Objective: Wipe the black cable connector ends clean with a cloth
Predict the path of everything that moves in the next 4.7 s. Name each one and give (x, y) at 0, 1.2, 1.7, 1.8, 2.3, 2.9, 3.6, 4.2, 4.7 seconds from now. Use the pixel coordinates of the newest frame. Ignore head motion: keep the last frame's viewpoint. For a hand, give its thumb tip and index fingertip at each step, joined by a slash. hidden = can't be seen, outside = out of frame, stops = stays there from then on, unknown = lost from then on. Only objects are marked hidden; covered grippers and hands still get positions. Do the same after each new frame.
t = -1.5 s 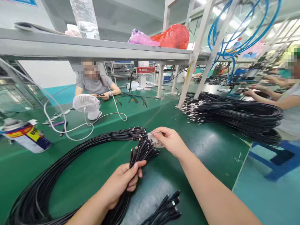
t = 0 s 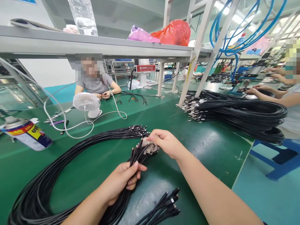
light grey cloth: (150, 147) (147, 154) (149, 157) (149, 156) (149, 156) (151, 156) (158, 161) (155, 160) (155, 159)
right hand: (147, 137)/(148, 143) (143, 146)/(142, 149) (143, 150)/(144, 150) (142, 152)/(144, 150) (142, 153)/(147, 149) (144, 152)/(144, 152) (145, 154)/(146, 153) (143, 151)/(146, 151) (144, 147)/(145, 150)

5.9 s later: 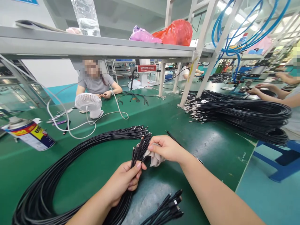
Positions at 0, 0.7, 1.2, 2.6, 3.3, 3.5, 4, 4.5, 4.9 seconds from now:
light grey cloth: (155, 157) (159, 143) (153, 153) (157, 139) (149, 148) (149, 147) (158, 135) (149, 151) (154, 155)
left hand: (144, 161)/(145, 169) (143, 161)/(143, 169) (142, 160)/(142, 168) (141, 161)/(140, 172) (140, 160)/(145, 153) (139, 160)/(144, 152) (144, 162)/(149, 166) (144, 162)/(151, 166) (143, 160)/(146, 165)
right hand: (146, 148)/(150, 151) (154, 131)/(155, 133) (147, 146)/(147, 146) (158, 128)/(156, 135) (149, 140)/(146, 146) (149, 139)/(148, 145) (158, 128)/(156, 126) (144, 142)/(143, 144) (146, 142)/(152, 149)

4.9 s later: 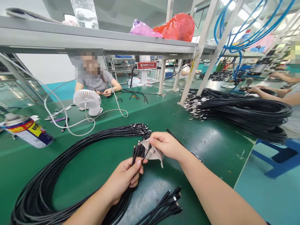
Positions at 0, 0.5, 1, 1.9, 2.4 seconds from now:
light grey cloth: (153, 153) (155, 154) (155, 149) (148, 148) (155, 156)
right hand: (146, 140)/(152, 147) (149, 136)/(155, 144) (151, 135)/(154, 143) (147, 138)/(139, 136) (147, 142)/(146, 147)

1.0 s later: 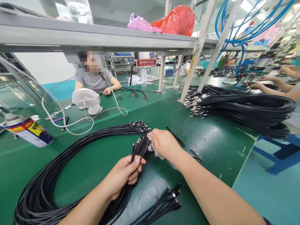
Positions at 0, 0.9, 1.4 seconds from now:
light grey cloth: (154, 149) (147, 148) (154, 155)
right hand: (150, 134)/(153, 142) (146, 138)/(138, 136) (146, 141)/(145, 147)

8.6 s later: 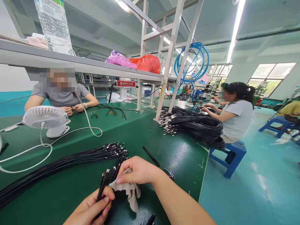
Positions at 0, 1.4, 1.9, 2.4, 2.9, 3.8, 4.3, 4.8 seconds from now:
bundle of black cables: hidden hidden hidden (109, 183) (110, 180) (105, 189) (106, 187) (107, 187)
light grey cloth: (129, 189) (128, 182) (126, 179) (122, 167) (127, 164) (116, 184) (122, 188) (121, 192)
right hand: (116, 184)/(117, 180) (117, 173)/(122, 169) (120, 161)/(123, 168) (124, 161)/(123, 165) (127, 154)/(127, 160) (112, 170)/(111, 177) (112, 179)/(117, 182) (113, 183)/(117, 183)

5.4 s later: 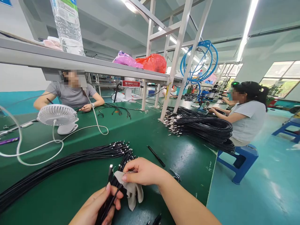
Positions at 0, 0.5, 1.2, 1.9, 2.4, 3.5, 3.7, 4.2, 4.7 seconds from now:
bundle of black cables: (113, 182) (115, 178) (115, 175) (115, 176) (115, 177) (115, 179) (116, 178) (115, 175) (115, 176)
light grey cloth: (130, 188) (130, 196) (124, 184) (130, 197) (133, 193) (137, 186) (132, 180) (127, 197) (127, 198)
left hand: (113, 182)/(120, 197) (120, 190)/(120, 202) (117, 191)/(120, 200) (117, 189)/(118, 202) (118, 190)/(118, 204) (119, 187)/(117, 203) (118, 187)/(117, 201) (118, 189)/(120, 199) (119, 189)/(121, 199)
right hand: (122, 181)/(124, 181) (119, 191)/(120, 187) (113, 189)/(127, 176) (121, 176)/(132, 183) (123, 179)/(135, 182) (127, 172)/(138, 175) (126, 165)/(134, 173) (119, 194)/(115, 190) (117, 194)/(118, 191)

